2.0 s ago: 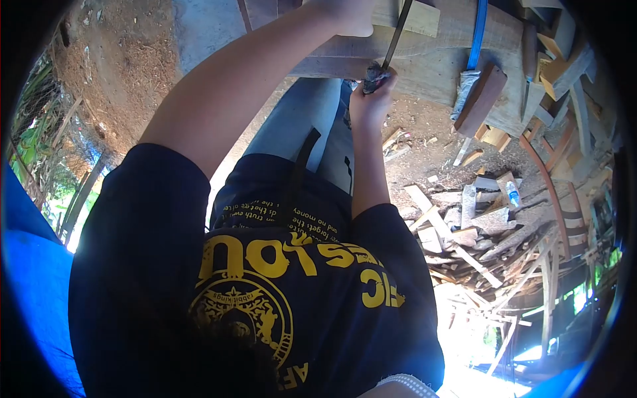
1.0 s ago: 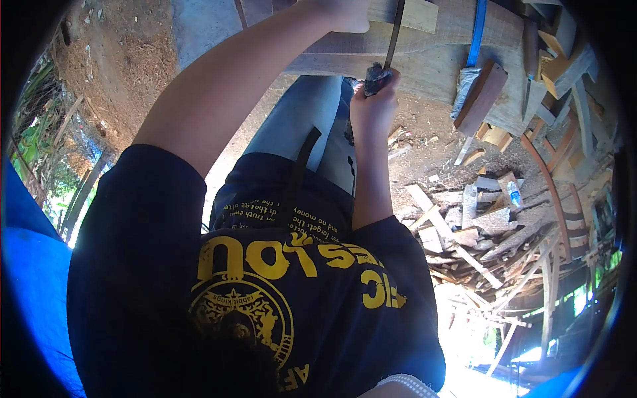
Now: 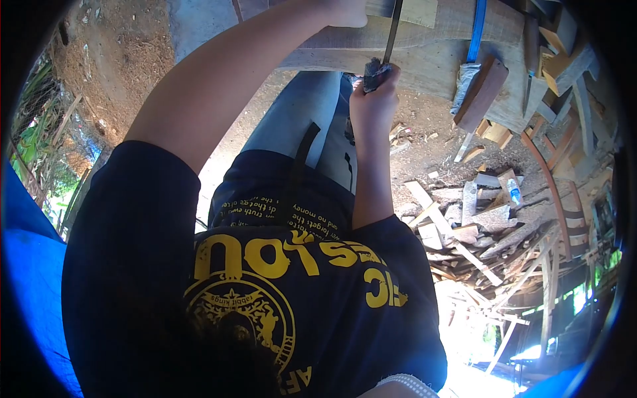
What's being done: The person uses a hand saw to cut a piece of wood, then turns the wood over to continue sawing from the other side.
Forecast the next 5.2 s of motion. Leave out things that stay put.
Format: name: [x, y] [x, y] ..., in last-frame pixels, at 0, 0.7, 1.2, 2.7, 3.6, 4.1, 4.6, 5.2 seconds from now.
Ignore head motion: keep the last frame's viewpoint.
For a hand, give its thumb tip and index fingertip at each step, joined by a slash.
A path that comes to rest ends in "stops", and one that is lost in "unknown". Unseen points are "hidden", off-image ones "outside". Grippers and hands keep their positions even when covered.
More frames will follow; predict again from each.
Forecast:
hand saw with wrapped handle: [392, 34] [392, 33] [395, 24] [388, 35] [399, 19] [403, 8] [392, 34] [450, 77]
short pale wooden plank: [367, 5] [367, 5] [367, 1] outside outside outside [359, 4] outside
left hand: [352, 11]/outside [351, 10]/outside [351, 10]/outside [357, 11]/outside [365, 8]/outside [364, 11]/outside [351, 21]/outside outside
right hand: [365, 83]/[382, 67] [365, 81]/[384, 66] [369, 72]/[388, 58] [357, 83]/[380, 66] [373, 69]/[394, 52] [375, 66]/[396, 46] [362, 83]/[378, 71] [402, 121]/[419, 111]

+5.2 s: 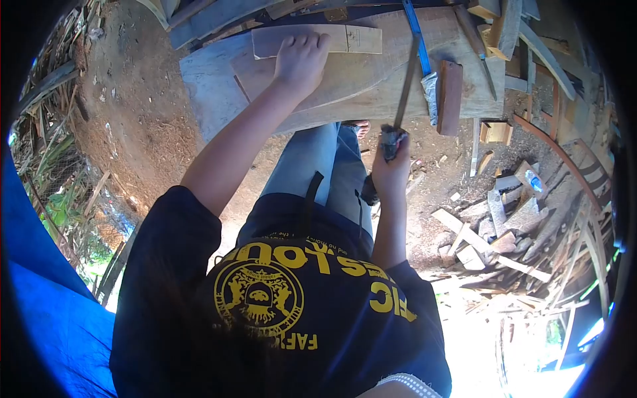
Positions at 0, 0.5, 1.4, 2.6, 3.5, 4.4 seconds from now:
hand saw with wrapped handle: [405, 95] [350, 71] [345, 74] [353, 90] [349, 74] [348, 65]
short pale wooden plank: [317, 40] [318, 52] [323, 60] [326, 55] stops
left hand: [314, 65]/[318, 42] [319, 64]/[316, 42] [324, 71]/[325, 50] [327, 70]/[319, 46] [330, 70]/[322, 42] [326, 66]/[320, 43]
right hand: [382, 143]/[393, 131] [345, 115]/[354, 100] [344, 114]/[348, 101] [356, 125]/[359, 114] [356, 119]/[359, 108] [356, 110]/[359, 98]

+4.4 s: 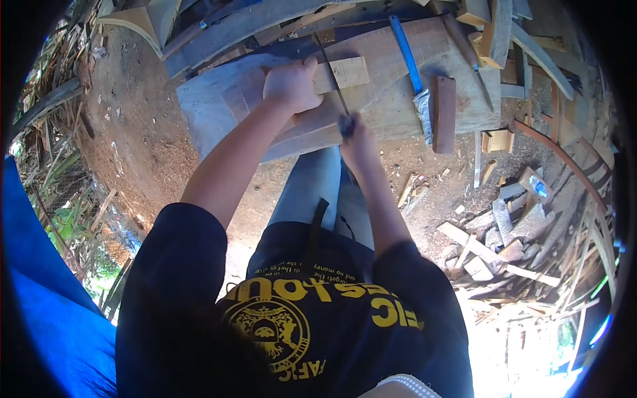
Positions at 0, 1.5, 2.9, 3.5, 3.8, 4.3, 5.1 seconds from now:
hand saw with wrapped handle: [337, 90] [344, 107] [343, 73] [341, 83] [344, 88] [338, 79] [337, 77]
short pale wooden plank: [316, 79] [312, 79] [317, 63] [317, 70] [316, 70] [313, 73] [306, 75]
left hand: [314, 93]/[307, 70] [316, 96]/[307, 74] [322, 81]/[311, 60] [320, 86]/[308, 62] stops
right hand: [348, 136]/[349, 123] [347, 150]/[350, 140] [350, 110]/[356, 104] [355, 129]/[359, 111] [351, 126]/[356, 117] [349, 119]/[352, 108] [348, 114]/[351, 103]

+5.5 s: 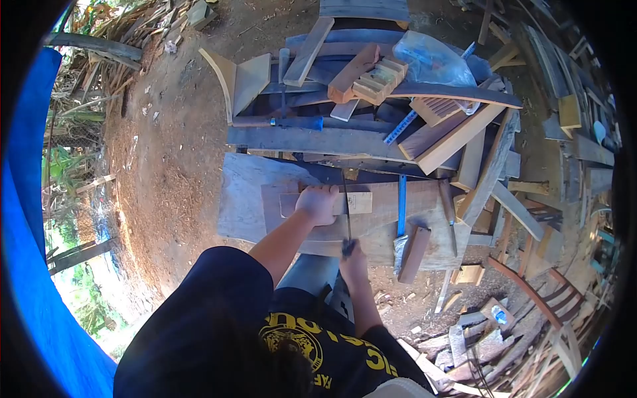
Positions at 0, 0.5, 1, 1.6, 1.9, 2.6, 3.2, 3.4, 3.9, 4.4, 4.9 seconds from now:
hand saw with wrapped handle: [348, 221] [350, 237] [349, 234] [347, 209] [348, 212] [351, 234] [347, 211] [350, 231] [348, 212] [349, 224] [350, 237]
right hand: [347, 250]/[350, 245] [348, 265]/[352, 258] [347, 261]/[351, 255] [345, 241]/[350, 232] [344, 244]/[351, 234] [349, 262]/[354, 254] [343, 243]/[351, 234] [344, 259]/[352, 249] [347, 244]/[353, 238] [343, 254]/[349, 245] [343, 263]/[350, 255]

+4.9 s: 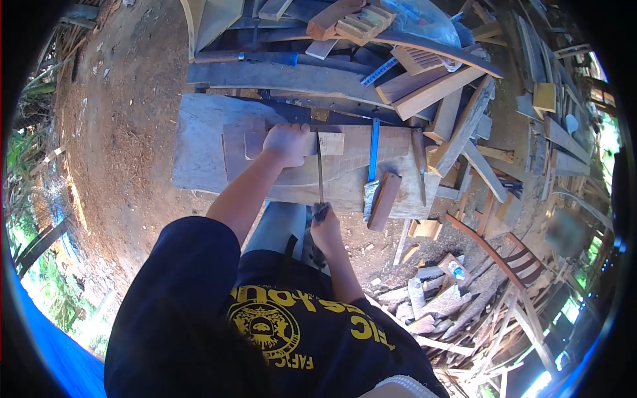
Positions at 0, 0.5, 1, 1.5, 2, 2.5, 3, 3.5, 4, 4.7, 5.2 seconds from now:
hand saw with wrapped handle: [320, 181] [320, 164] [318, 155] [321, 182] [321, 178] [319, 148] [318, 168] [318, 188] [319, 165] [320, 189] [320, 156]
right hand: [314, 209]/[321, 200] [315, 196]/[319, 188] [315, 190]/[319, 179] [314, 209]/[318, 201] [318, 213]/[321, 202] [315, 190]/[321, 179] [309, 205]/[317, 192] [311, 219]/[317, 207] [312, 202]/[316, 191] [316, 226]/[321, 217] [313, 194]/[316, 185]

